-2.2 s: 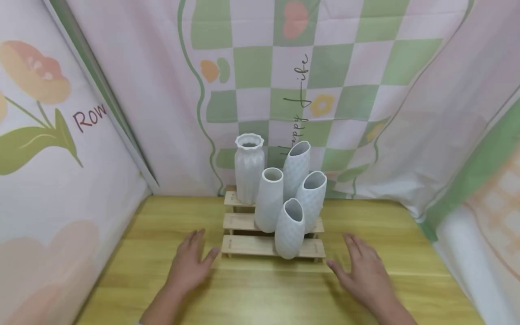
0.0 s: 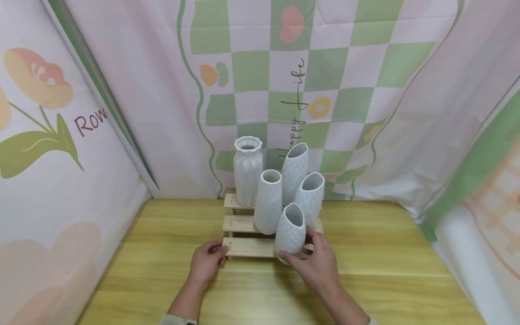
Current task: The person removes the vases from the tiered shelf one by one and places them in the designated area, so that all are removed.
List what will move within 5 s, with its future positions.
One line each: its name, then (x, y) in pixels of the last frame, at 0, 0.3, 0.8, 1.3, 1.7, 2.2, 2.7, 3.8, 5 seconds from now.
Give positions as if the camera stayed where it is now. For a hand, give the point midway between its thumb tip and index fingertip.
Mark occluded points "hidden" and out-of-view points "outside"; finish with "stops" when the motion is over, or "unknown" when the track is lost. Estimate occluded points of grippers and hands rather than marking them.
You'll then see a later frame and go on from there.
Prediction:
small white diamond-textured vase: (291, 233) (295, 235) (308, 238) (322, 238) (333, 235) (343, 230) (349, 223) (350, 213) (343, 210)
right hand: (302, 241) (305, 244) (317, 248) (333, 248) (343, 244) (353, 239) (359, 232) (360, 221) (353, 218)

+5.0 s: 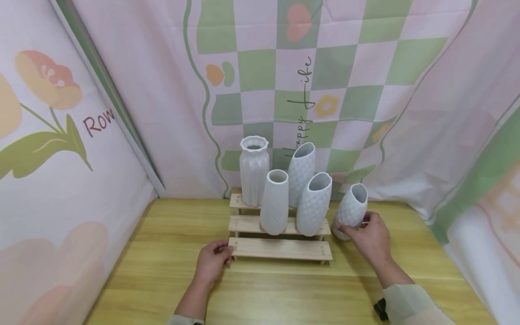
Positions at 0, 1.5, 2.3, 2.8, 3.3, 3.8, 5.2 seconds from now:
right hand: (361, 219) (368, 224) (358, 223) (342, 222) (329, 220) (323, 215) (325, 215)

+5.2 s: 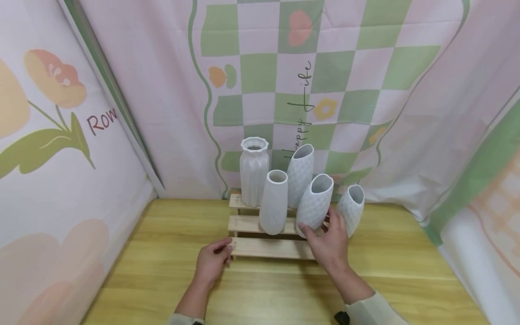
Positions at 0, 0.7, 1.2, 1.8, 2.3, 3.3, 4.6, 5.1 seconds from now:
medium white diamond-textured vase: (314, 206) (322, 210) (327, 213) (334, 216) (340, 217) (356, 223) (372, 224) (376, 223)
right hand: (323, 215) (329, 220) (335, 224) (342, 227) (348, 230) (362, 234) (379, 236) (382, 234)

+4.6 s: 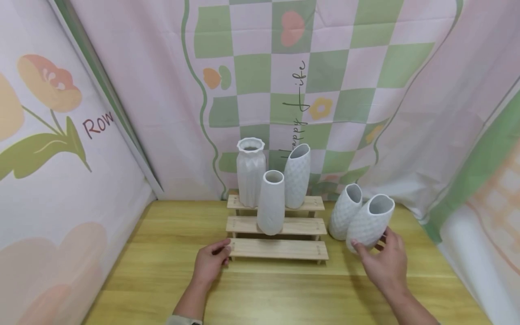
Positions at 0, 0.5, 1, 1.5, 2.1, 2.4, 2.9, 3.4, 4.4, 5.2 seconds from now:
medium white diamond-textured vase: (370, 223) (374, 222) (379, 219) (379, 217) stops
right hand: (377, 234) (381, 233) (385, 230) (387, 227) (385, 227) (384, 227) (383, 226) (382, 226) (389, 229) (382, 234)

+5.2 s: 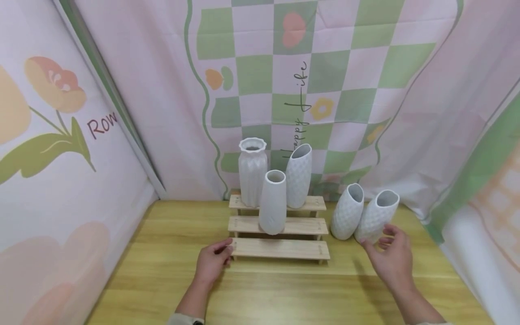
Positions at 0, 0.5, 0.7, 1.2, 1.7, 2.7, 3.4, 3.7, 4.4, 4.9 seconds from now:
right hand: (383, 233) (369, 232) (360, 231) (337, 229) (320, 225) (293, 216) (286, 214) (286, 214) (286, 216) (288, 221)

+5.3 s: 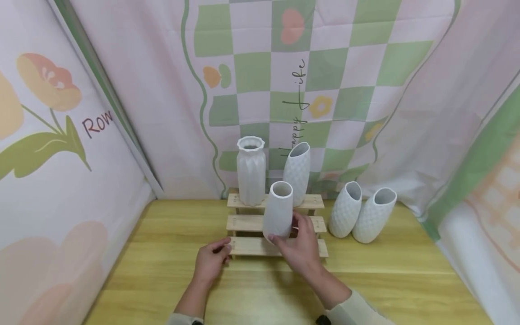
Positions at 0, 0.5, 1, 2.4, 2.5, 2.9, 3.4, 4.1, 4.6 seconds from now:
smooth white tapered vase: (278, 213) (284, 222) (291, 224) (313, 232) (315, 233) (323, 236) (338, 237) (354, 239) (360, 240)
right hand: (290, 225) (297, 233) (304, 236) (324, 245) (326, 246) (334, 248) (346, 250) (361, 252) (365, 252)

